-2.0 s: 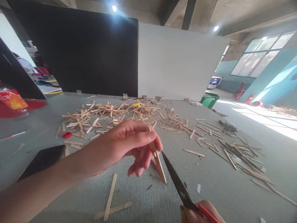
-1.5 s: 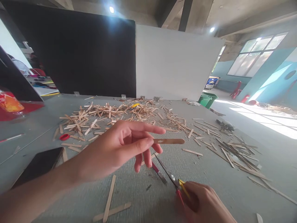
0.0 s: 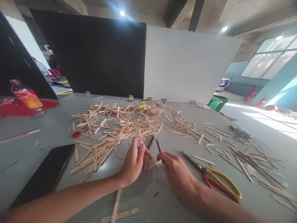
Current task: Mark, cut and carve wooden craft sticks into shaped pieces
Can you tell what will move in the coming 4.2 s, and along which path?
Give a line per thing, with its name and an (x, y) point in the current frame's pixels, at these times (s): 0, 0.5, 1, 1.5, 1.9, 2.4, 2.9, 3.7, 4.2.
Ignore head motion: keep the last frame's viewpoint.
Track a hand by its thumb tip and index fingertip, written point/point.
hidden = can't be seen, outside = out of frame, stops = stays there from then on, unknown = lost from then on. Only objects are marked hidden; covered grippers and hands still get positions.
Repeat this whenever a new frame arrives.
slotted wooden craft stick: (142, 142) (152, 147) (154, 150) (155, 151) (154, 151) (153, 151) (153, 151) (153, 148) (159, 155)
dark red craft knife: (160, 148) (166, 152) (167, 153) (169, 157) (168, 158) (166, 162) (169, 162) (175, 160) (179, 159)
left hand: (147, 143)/(147, 143) (156, 153)/(156, 149) (157, 157)/(158, 150) (156, 158)/(158, 151) (156, 158)/(157, 152) (156, 157)/(157, 151) (156, 156)/(157, 151) (156, 151)/(158, 150) (158, 156)/(162, 159)
right hand: (166, 163)/(156, 160) (169, 161)/(165, 153) (168, 158)/(164, 156) (166, 162)/(160, 157) (165, 163)/(159, 158) (164, 166)/(157, 162) (164, 165)/(157, 161) (166, 160)/(160, 152) (166, 153)/(164, 156)

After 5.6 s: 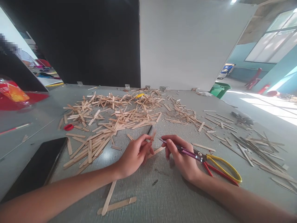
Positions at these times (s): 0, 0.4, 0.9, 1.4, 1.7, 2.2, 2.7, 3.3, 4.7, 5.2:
dark red craft knife: (180, 149) (177, 149) (175, 146) (175, 146) (175, 145) (175, 144) (174, 146) (173, 147) (174, 147) (182, 154)
right hand: (166, 139)/(161, 139) (161, 143)/(159, 142) (161, 141)/(158, 144) (162, 141)/(160, 147) (161, 141)/(160, 147) (162, 140)/(160, 145) (161, 141)/(158, 145) (160, 143)/(157, 146) (160, 144)/(155, 145) (166, 145)/(159, 136)

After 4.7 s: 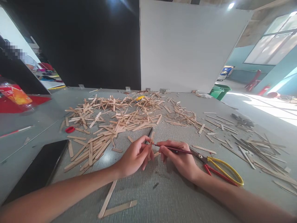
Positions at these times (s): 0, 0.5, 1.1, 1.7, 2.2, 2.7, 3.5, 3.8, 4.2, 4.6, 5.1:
slotted wooden craft stick: (151, 142) (151, 141) (157, 150) (157, 151) (157, 151) (157, 150) (157, 151) (155, 151) (155, 149) (154, 151) (161, 148)
dark red craft knife: (174, 149) (183, 156) (180, 154) (178, 153) (178, 153) (178, 153) (176, 153) (179, 156) (179, 156) (179, 156) (182, 154)
left hand: (155, 144)/(153, 147) (153, 142)/(155, 145) (156, 152)/(160, 151) (154, 154)/(157, 154) (154, 153)/(159, 152) (153, 154)/(160, 151) (153, 153)/(158, 152) (154, 153)/(157, 150) (156, 150)/(158, 151) (160, 154)/(158, 157) (162, 153)/(164, 155)
right hand: (160, 146)/(156, 147) (167, 147)/(160, 139) (166, 142)/(160, 143) (165, 142)/(160, 145) (164, 143)/(159, 145) (165, 142)/(159, 145) (163, 144)/(158, 147) (165, 146)/(160, 147) (165, 148)/(162, 147) (166, 148)/(163, 147) (170, 144)/(167, 139)

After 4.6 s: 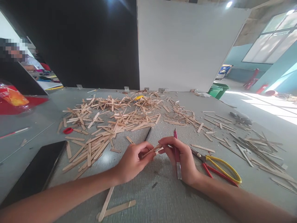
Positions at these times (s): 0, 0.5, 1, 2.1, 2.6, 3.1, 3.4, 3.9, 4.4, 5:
slotted wooden craft stick: (153, 151) (159, 148) (147, 137) (155, 151) (155, 153) (154, 155) (153, 155) (154, 151) (155, 150) (153, 148)
dark red craft knife: (177, 155) (181, 153) (185, 162) (192, 191) (187, 200) (184, 200) (185, 198) (176, 198) (212, 167) (212, 157)
left hand: (158, 153)/(157, 157) (160, 152)/(162, 155) (154, 140)/(151, 141) (160, 163)/(163, 149) (156, 163)/(160, 156) (154, 163)/(158, 161) (154, 163)/(157, 158) (159, 156)/(161, 147) (158, 152)/(162, 148) (159, 150)/(159, 149)
right hand: (165, 148)/(161, 146) (168, 144)/(165, 138) (173, 142)/(166, 137) (177, 176)/(167, 179) (171, 192)/(160, 181) (168, 183)/(168, 198) (170, 180)/(167, 198) (171, 196)/(158, 193) (168, 156)/(170, 170) (175, 151)/(174, 160)

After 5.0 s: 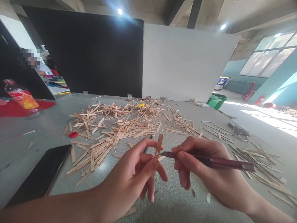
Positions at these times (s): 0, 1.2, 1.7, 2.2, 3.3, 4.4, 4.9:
slotted wooden craft stick: (157, 153) (160, 155) (156, 157) (159, 159) (159, 155) (162, 163) (160, 156)
dark red craft knife: (207, 161) (212, 181) (203, 178) (203, 184) (214, 181) (208, 181) (200, 188)
left hand: (163, 155)/(162, 155) (164, 157)/(164, 159) (160, 151)/(160, 159) (165, 160)/(164, 171) (168, 167)/(163, 159) (164, 168)/(164, 181) (163, 163)/(164, 180)
right hand: (176, 156)/(176, 164) (176, 167)/(173, 173) (177, 160)/(168, 154) (164, 170)/(163, 185) (177, 163)/(173, 162) (184, 157)/(177, 137) (178, 172)/(175, 177)

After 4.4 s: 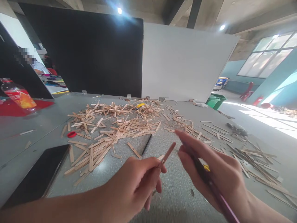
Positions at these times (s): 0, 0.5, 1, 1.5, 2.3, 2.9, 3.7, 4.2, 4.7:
slotted wooden craft stick: (162, 163) (160, 156) (160, 158) (158, 157) (157, 158) (158, 153) (163, 160) (165, 162) (163, 160)
dark red craft knife: (208, 181) (200, 187) (191, 192) (185, 196) (163, 165) (172, 174) (185, 188) (180, 189) (184, 182)
left hand: (164, 168)/(164, 181) (163, 163)/(163, 180) (163, 166)/(161, 184) (163, 166)/(158, 184) (163, 159)/(156, 183) (161, 154)/(161, 169) (162, 170)/(157, 187) (165, 173)/(161, 187) (165, 171)/(164, 185)
right hand: (184, 157)/(177, 136) (178, 172)/(174, 177) (177, 180)/(178, 198) (176, 185)/(170, 199) (176, 203)/(161, 188) unknown

